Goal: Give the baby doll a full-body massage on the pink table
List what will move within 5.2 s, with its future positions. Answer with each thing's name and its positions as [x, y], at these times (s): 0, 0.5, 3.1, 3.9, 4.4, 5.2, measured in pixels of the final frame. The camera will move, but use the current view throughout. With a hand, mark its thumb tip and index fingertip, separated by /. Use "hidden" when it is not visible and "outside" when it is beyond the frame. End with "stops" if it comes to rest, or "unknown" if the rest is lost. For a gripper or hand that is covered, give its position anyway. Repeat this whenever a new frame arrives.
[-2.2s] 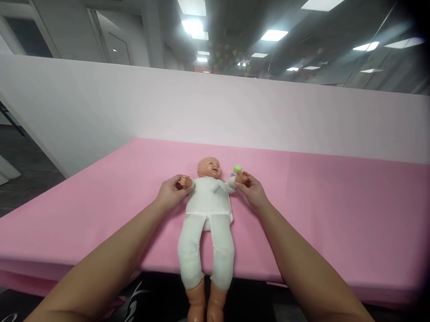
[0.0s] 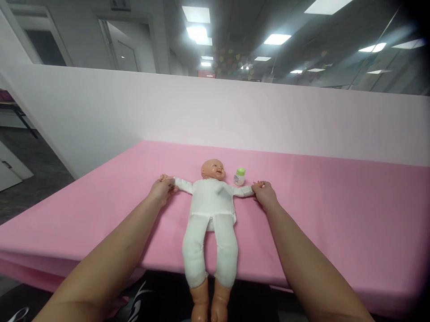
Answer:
left hand: [175, 180]/[172, 180] [190, 182]/[189, 177] [181, 181]/[176, 177] [197, 193]/[203, 182] [197, 191]/[200, 180] [178, 177]/[172, 177]
right hand: [252, 186]/[259, 181] [237, 187]/[239, 177] [250, 181]/[253, 175] [227, 191]/[221, 188] [227, 192]/[222, 186] [249, 185]/[254, 179]

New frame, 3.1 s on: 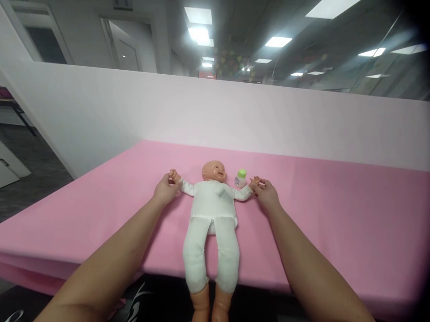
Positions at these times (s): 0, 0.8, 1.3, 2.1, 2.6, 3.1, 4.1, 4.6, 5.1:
left hand: [182, 183]/[177, 178] [199, 195]/[204, 184] [199, 193]/[202, 182] [179, 179]/[172, 178] [182, 182]/[177, 182] [196, 187]/[197, 180] [194, 185]/[194, 181] [179, 180]/[178, 184] [188, 183]/[187, 180]
right hand: [252, 183]/[255, 177] [229, 194]/[223, 190] [228, 194]/[224, 188] [250, 187]/[255, 181] [249, 186]/[256, 179] [236, 192]/[235, 183] [237, 188]/[236, 183] [252, 184]/[257, 182] unknown

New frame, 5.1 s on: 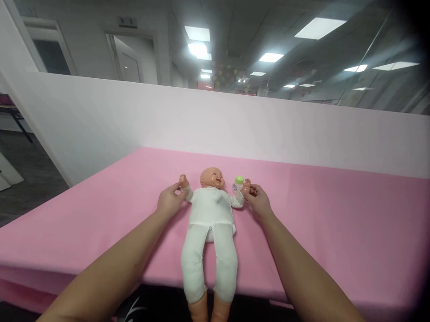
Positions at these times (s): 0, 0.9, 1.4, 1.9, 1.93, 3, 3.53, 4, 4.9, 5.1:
left hand: [187, 189]/[186, 186] [202, 199]/[204, 194] [199, 196]/[199, 190] [176, 183]/[177, 191] [176, 183]/[178, 191] [199, 200]/[199, 195] [195, 193]/[192, 191] [176, 187]/[176, 187] [200, 201]/[205, 193] [201, 202]/[206, 194]

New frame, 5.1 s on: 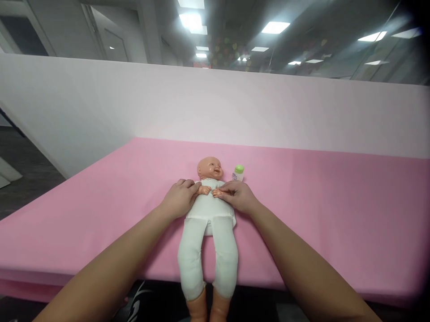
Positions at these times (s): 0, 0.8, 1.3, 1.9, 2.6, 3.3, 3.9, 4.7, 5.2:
left hand: [198, 194]/[203, 186] [161, 175]/[160, 176] [177, 214]/[174, 201] outside/[210, 282] [188, 259]/[187, 227] [201, 215]/[202, 195] [196, 216]/[195, 195] [173, 298]/[179, 270] [184, 278]/[191, 249]
right hand: [219, 194]/[216, 192] [252, 176]/[253, 173] [251, 178]/[255, 176] [249, 181]/[253, 176] [227, 192]/[226, 180] [222, 196]/[215, 192] [233, 186]/[235, 172] [248, 184]/[258, 177] [227, 190]/[225, 182]

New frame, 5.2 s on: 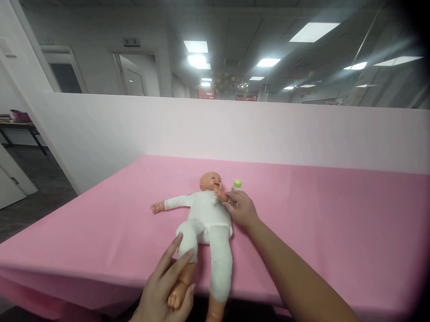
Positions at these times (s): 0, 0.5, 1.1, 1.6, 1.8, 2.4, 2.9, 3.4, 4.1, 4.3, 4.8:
left hand: [185, 281]/[192, 251] [192, 234]/[197, 214] [195, 236]/[200, 214] [183, 258]/[188, 231] [176, 285]/[184, 254] [175, 290]/[184, 262] [192, 240]/[188, 210] [195, 233]/[196, 209] [184, 242]/[182, 213] unknown
right hand: [226, 202]/[225, 194] [221, 210]/[217, 199] [225, 206]/[219, 197] [244, 190]/[250, 181] [249, 190]/[255, 186] [249, 194]/[260, 188] [222, 206]/[215, 203] [226, 210]/[212, 205] [243, 192]/[246, 183] [249, 196]/[257, 187] [251, 196]/[259, 188]

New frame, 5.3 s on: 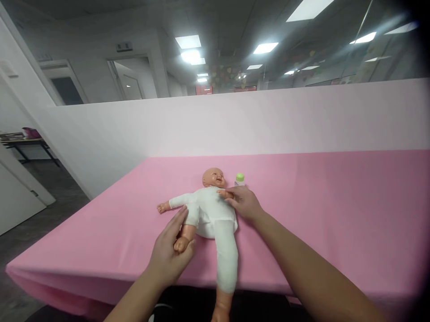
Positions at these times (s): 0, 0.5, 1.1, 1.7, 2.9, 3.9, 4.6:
left hand: [188, 240]/[187, 210] [198, 226]/[200, 202] [199, 227]/[200, 203] [186, 273]/[183, 239] [199, 230]/[196, 207] [197, 241]/[193, 215] [184, 282]/[187, 252]
right hand: [228, 198]/[224, 191] [225, 203]/[217, 201] [224, 202]/[220, 200] [250, 185]/[254, 178] [224, 203]/[217, 199] [233, 191]/[232, 184] [255, 192]/[259, 191]

